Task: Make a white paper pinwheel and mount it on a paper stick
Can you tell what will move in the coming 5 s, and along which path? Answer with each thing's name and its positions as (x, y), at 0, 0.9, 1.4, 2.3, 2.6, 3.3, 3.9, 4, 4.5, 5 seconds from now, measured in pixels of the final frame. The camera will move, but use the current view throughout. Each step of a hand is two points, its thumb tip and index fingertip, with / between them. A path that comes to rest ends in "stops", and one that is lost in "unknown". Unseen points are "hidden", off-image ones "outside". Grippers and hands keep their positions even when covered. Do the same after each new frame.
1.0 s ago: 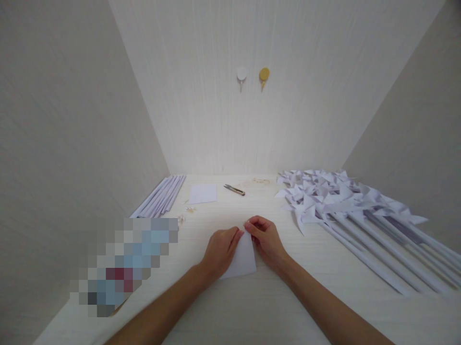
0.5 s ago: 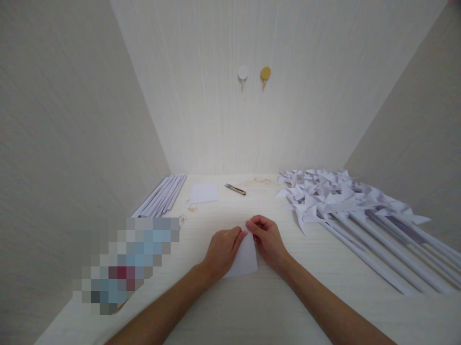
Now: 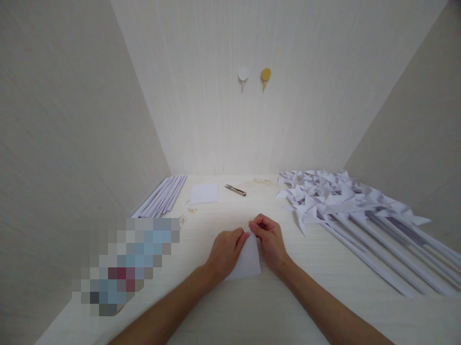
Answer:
white paper square: (248, 261) (246, 261) (245, 264) (249, 252) (244, 247) (234, 234) (239, 225) (239, 224) (242, 220) (235, 223)
left hand: (247, 233)/(242, 247) (246, 232)/(241, 248) (246, 232)/(244, 246) (246, 232)/(239, 245) (242, 226)/(237, 240) (229, 216)/(228, 231) (236, 220)/(226, 235) (234, 219)/(224, 235) (231, 216)/(228, 222) (231, 218)/(231, 214)
right hand: (248, 223)/(255, 231) (244, 223)/(250, 235) (241, 224)/(250, 236) (245, 221)/(254, 233) (243, 222)/(249, 235) (243, 225)/(251, 242) (248, 220)/(252, 236) (247, 222)/(254, 238) (237, 234)/(239, 246) (245, 228)/(245, 230)

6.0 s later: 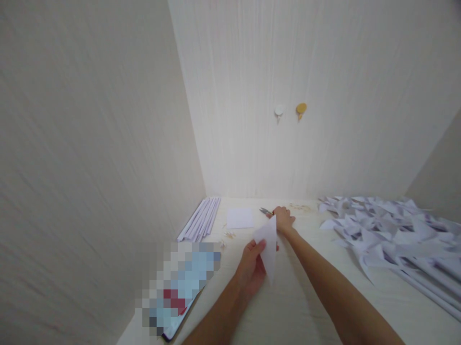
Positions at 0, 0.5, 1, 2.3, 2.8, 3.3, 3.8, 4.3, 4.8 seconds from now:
white paper square: (268, 243) (264, 231) (278, 226) (280, 228) (282, 228) (280, 227) (286, 230) stops
small metal thread snips: (272, 215) (302, 229) (302, 242) (304, 251) stops
left hand: (267, 240)/(266, 240) (273, 241)/(270, 242) (287, 236)/(284, 239) (287, 234)/(287, 237) (287, 235)/(287, 237) (285, 233)/(286, 236) (289, 237)/(289, 241) stops
right hand: (269, 214)/(272, 214) (300, 226)/(292, 232) (300, 245)/(294, 253) (301, 248)/(304, 266) (300, 248)/(306, 267) (301, 247)/(307, 268) (302, 248)/(313, 269) stops

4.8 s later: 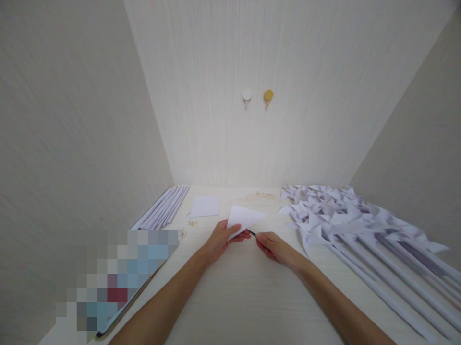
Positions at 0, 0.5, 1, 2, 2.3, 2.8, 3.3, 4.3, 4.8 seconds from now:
small metal thread snips: (254, 235) (254, 234) (254, 234) (254, 233) (255, 233) (254, 235) (260, 231) (269, 228) (269, 228)
right hand: (254, 234)/(262, 251) (255, 234)/(262, 251) (255, 234)/(263, 251) (255, 233)/(262, 250) (254, 233)/(263, 250) (254, 233)/(264, 251) (259, 228)/(260, 243) (254, 232)/(265, 240) (254, 232)/(257, 237)

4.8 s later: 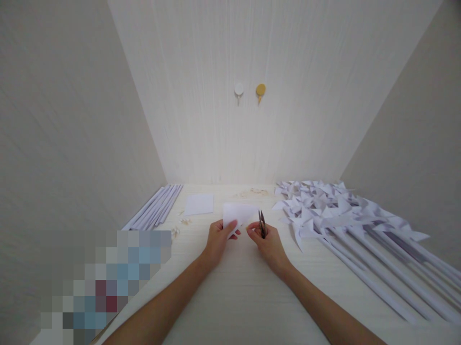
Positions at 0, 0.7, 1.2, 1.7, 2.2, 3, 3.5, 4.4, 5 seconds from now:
white paper square: (238, 214) (243, 219) (243, 217) (240, 222) (238, 221) (237, 227) (227, 216) (232, 218) (245, 231)
left hand: (239, 221)/(239, 226) (244, 224)/(243, 232) (244, 225)/(244, 231) (244, 225)/(244, 230) (245, 228)/(244, 233) (245, 228)/(245, 227) (231, 214)/(230, 215) (234, 215)/(241, 219) (239, 226)/(254, 240)
right hand: (248, 228)/(251, 233) (248, 229)/(250, 232) (248, 229)/(251, 234) (245, 231)/(248, 236) (244, 233)/(248, 237) (245, 236)/(252, 239) (247, 231)/(247, 234) (247, 228)/(251, 235) (255, 220)/(262, 231)

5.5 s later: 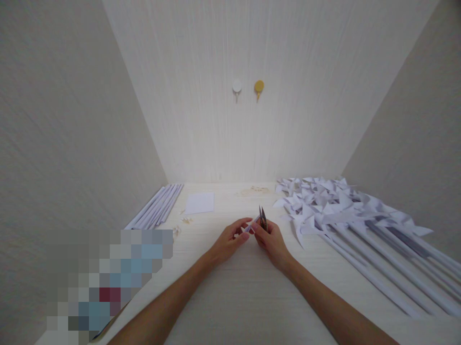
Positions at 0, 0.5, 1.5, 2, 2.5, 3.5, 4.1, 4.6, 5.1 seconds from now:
white paper square: (248, 227) (247, 226) (239, 222) (236, 219) (235, 210) (229, 197) (234, 191) (237, 196) (237, 197)
small metal thread snips: (263, 219) (261, 219) (269, 217) (264, 220) (265, 223) (258, 223) (255, 224) stops
left hand: (250, 233)/(253, 220) (253, 240)/(249, 215) (238, 217)/(235, 214) (234, 214)/(232, 210) (241, 220)/(240, 210) (242, 210)/(238, 209) (241, 204)/(236, 207) (245, 208)/(241, 209) (245, 207)/(241, 212)
right hand: (251, 222)/(256, 232) (253, 226)/(258, 231) (255, 226)/(261, 227) (249, 228)/(256, 230) (247, 223)/(256, 232) (259, 217)/(250, 227) (251, 221)/(246, 231) (253, 220)/(250, 237) (254, 220)/(252, 237)

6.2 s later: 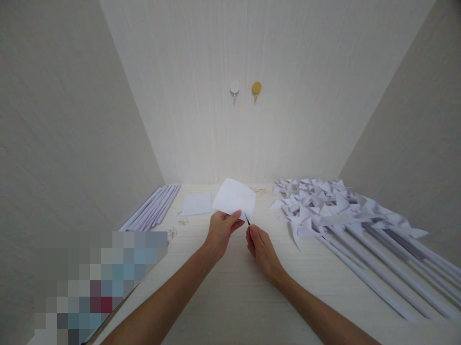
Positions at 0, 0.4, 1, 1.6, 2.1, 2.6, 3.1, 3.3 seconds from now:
white paper square: (235, 198) (235, 198) (238, 200) (239, 201) (242, 205) (243, 202) (243, 199) (240, 198)
left hand: (243, 210)/(238, 215) (244, 211)/(241, 214) (247, 214)/(244, 216) (249, 216)/(246, 216) (250, 219)/(247, 217) (251, 219)/(248, 216) (252, 223)/(248, 217) (249, 222)/(247, 220)

